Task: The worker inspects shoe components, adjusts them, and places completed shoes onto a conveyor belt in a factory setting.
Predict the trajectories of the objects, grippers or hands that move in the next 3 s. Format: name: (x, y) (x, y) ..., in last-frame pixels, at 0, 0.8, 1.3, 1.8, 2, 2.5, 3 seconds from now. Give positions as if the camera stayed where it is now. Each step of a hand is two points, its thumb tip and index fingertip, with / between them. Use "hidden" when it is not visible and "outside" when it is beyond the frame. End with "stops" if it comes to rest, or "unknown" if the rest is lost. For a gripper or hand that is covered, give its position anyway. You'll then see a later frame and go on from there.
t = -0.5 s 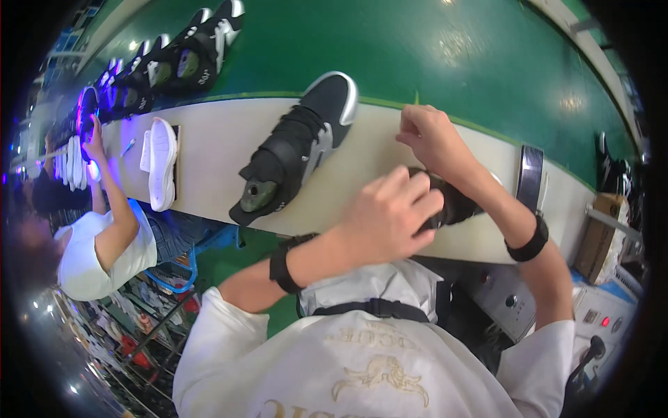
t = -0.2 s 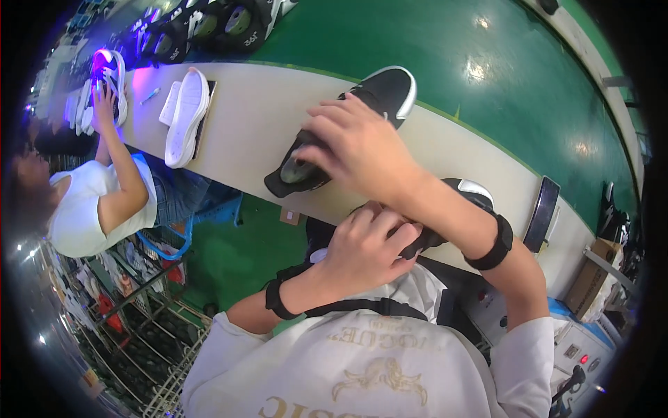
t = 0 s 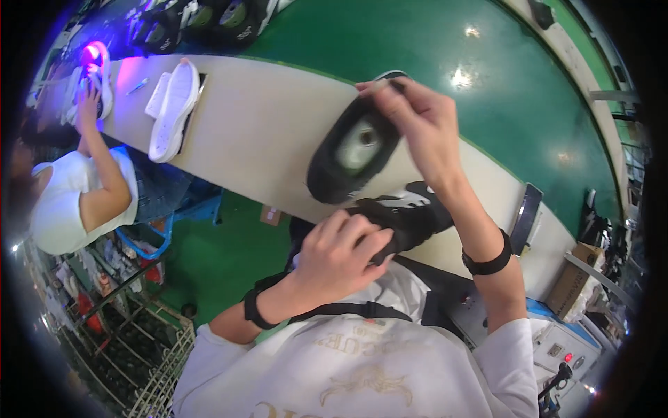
black and silver sneaker: (362, 139) (459, 186) (455, 189) (457, 176) (455, 138) (428, 54) (428, 54)
black and silver sneaker: (405, 219) (413, 159) (406, 168) (415, 154) (416, 113) (391, 29) (391, 29)
left hand: (379, 255)/(387, 235) (414, 203)/(425, 169) (436, 163)/(415, 157) (412, 213)/(424, 158) (411, 166)/(423, 116) (377, 163)/(387, 129) (372, 194)/(390, 154)
right hand: (376, 90)/(367, 95) (513, 151)/(483, 163) (500, 154)/(471, 165) (424, 219)/(476, 183) (433, 169)/(477, 137) (389, 181)/(418, 156) (394, 194)/(421, 168)

